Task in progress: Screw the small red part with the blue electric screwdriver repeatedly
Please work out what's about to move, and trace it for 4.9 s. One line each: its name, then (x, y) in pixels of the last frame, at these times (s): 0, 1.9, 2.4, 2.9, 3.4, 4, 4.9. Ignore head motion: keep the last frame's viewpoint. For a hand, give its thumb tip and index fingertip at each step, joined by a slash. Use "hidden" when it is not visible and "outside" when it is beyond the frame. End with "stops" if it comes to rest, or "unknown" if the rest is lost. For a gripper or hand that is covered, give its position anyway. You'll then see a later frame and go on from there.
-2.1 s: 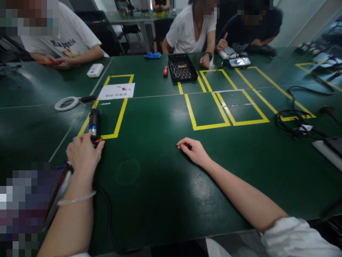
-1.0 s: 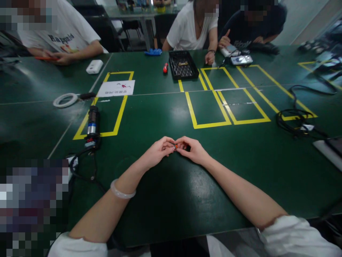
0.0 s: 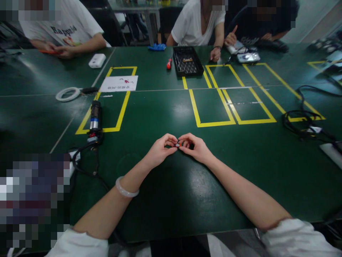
blue and black electric screwdriver: (95, 119) (95, 119) (118, 119) (169, 124) (174, 124) (175, 124) (116, 121)
small red part: (178, 144) (178, 144) (178, 144) (181, 141) (181, 142) (179, 142) (117, 138)
left hand: (178, 149)/(177, 142) (107, 136)/(92, 131) (130, 138)/(119, 129) (172, 147)/(168, 130) (177, 148)/(172, 130) (180, 143)/(173, 128) (123, 137)/(111, 127)
right hand: (180, 148)/(178, 141) (180, 147)/(177, 143) (180, 146)/(177, 143) (182, 144)/(180, 140) (182, 146)/(180, 140) (187, 143)/(182, 143) (186, 142)/(181, 143)

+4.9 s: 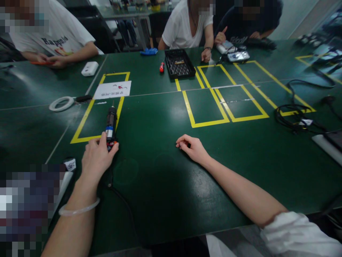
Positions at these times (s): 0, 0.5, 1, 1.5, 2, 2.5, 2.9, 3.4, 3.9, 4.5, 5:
blue and black electric screwdriver: (110, 128) (93, 129) (94, 128) (94, 128) (94, 128) (94, 128) (94, 128) (94, 128) (94, 128) (95, 129) (106, 129)
small red part: (113, 144) (96, 145) (99, 137) (178, 148) stops
left hand: (118, 143)/(106, 134) (101, 144)/(92, 140) (107, 139)/(101, 136) (178, 144)/(178, 133) (177, 146)/(177, 146) (177, 148)/(176, 144) (176, 148)/(175, 146) (175, 149)/(174, 153) (175, 149)/(173, 154) (106, 144)/(97, 134) (118, 148)/(110, 139)
right hand: (181, 144)/(177, 144) (180, 143)/(177, 143) (176, 150)/(173, 149) stops

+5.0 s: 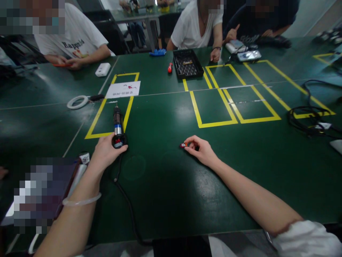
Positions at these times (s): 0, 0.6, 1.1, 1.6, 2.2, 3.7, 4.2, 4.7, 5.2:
blue and black electric screwdriver: (118, 126) (172, 125) (179, 126) (179, 127) (157, 127) (109, 122) stops
small red part: (184, 145) (186, 141) (185, 143) (185, 143) (157, 145) (139, 132) (182, 150) stops
left hand: (127, 145)/(120, 135) (177, 150)/(170, 131) (185, 152)/(179, 132) (187, 146)/(179, 128) (161, 145)/(154, 130) (148, 132)/(150, 132) (180, 147)/(185, 139) (183, 150)/(182, 149) (183, 152)/(181, 147)
right hand: (185, 148)/(185, 145) (188, 143)/(188, 139) (188, 146)/(185, 142) (195, 143)/(188, 139) (194, 145)/(187, 144) (193, 146)/(186, 146) (183, 154)/(180, 150) stops

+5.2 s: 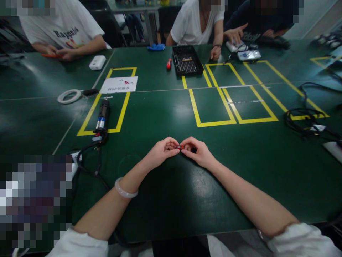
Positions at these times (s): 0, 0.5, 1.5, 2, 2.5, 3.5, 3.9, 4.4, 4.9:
blue and black electric screwdriver: (102, 119) (102, 119) (102, 119) (102, 119) (104, 119) (172, 125) (176, 126) (176, 127) (157, 125)
small red part: (180, 147) (180, 149) (179, 150) (180, 147) (179, 148) (185, 142) (183, 144) (182, 144) (156, 143)
left hand: (181, 152)/(179, 147) (180, 153)/(177, 147) (179, 153)/(177, 148) (130, 130)/(123, 120) (115, 138)/(105, 132) (180, 151)/(171, 131) (182, 152)/(174, 131) (183, 147)/(174, 129) (160, 144)/(152, 127)
right hand: (181, 151)/(180, 147) (182, 152)/(180, 147) (182, 153)/(179, 149) (182, 152)/(180, 147) (182, 151)/(180, 146) (186, 145)/(184, 142) (187, 146)/(182, 141) stops

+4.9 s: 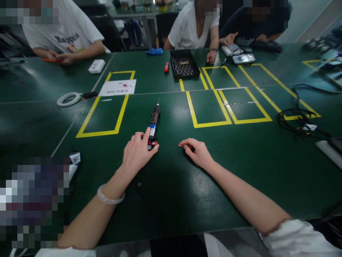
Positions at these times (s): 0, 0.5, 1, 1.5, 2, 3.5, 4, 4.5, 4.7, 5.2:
blue and black electric screwdriver: (153, 126) (104, 123) (101, 122) (101, 122) (101, 122) (101, 122) (101, 122) (101, 122) (101, 122) (112, 123)
small red part: (154, 143) (105, 138) (97, 133) (174, 144) (177, 148) stops
left hand: (157, 144)/(150, 129) (111, 137)/(100, 130) (102, 133)/(95, 133) (174, 145)/(178, 142) (175, 147)/(177, 147) (177, 152)/(176, 148) (178, 152)/(178, 149) (161, 142)/(163, 135) (118, 136)/(106, 126) (121, 142)/(112, 132)
right hand: (185, 147)/(179, 146) (184, 147)/(179, 147) (184, 147)/(179, 147) (182, 148)/(178, 145) (177, 153)/(176, 149) (177, 152)/(178, 148) stops

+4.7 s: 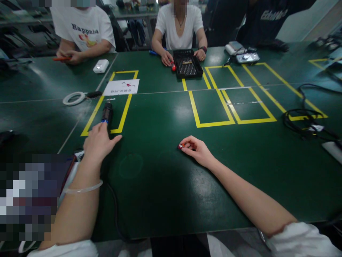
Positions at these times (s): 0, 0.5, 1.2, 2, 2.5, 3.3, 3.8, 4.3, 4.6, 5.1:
blue and black electric screwdriver: (105, 121) (116, 122) (179, 126) (180, 125) (170, 128) (105, 124) (106, 121) stops
small red part: (181, 146) (181, 146) (185, 143) (182, 144) (169, 146) (106, 136) (112, 132) (180, 146) (180, 148) (181, 145)
left hand: (121, 135)/(109, 125) (124, 141)/(115, 131) (181, 151)/(177, 133) (186, 148)/(177, 131) (171, 147)/(167, 129) (112, 137)/(99, 128) (118, 133)/(113, 132) (179, 147)/(184, 137) (178, 143)/(182, 141) (180, 148)/(179, 145)
right hand: (181, 150)/(181, 145) (181, 149)/(181, 145) (185, 145)/(185, 142) (186, 143)/(185, 146) (188, 142)/(184, 142) (188, 143)/(183, 144) (187, 144)/(182, 144) (183, 149)/(180, 143) stops

